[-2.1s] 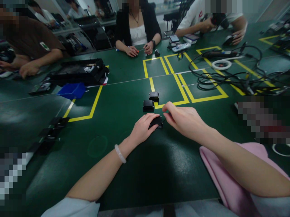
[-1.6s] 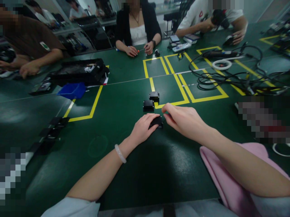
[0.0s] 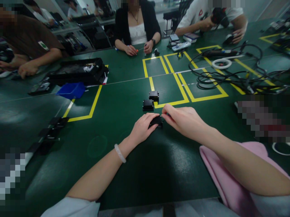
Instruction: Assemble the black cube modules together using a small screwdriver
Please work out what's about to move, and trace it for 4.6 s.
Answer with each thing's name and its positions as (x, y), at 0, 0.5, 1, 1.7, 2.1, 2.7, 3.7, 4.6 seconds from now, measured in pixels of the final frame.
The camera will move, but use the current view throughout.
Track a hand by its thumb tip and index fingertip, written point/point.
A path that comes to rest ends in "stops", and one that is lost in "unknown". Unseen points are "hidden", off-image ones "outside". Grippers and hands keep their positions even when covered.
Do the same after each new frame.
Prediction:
black cube module: (148, 105) (148, 105) (148, 105) (148, 105) (148, 105) (148, 105) (154, 106) (154, 106)
left hand: (157, 125)/(160, 116) (157, 125)/(160, 116) (157, 125)/(160, 116) (157, 125)/(160, 116) (157, 125)/(160, 116) (157, 126)/(160, 116) (159, 129)/(156, 109) (157, 125)/(158, 116)

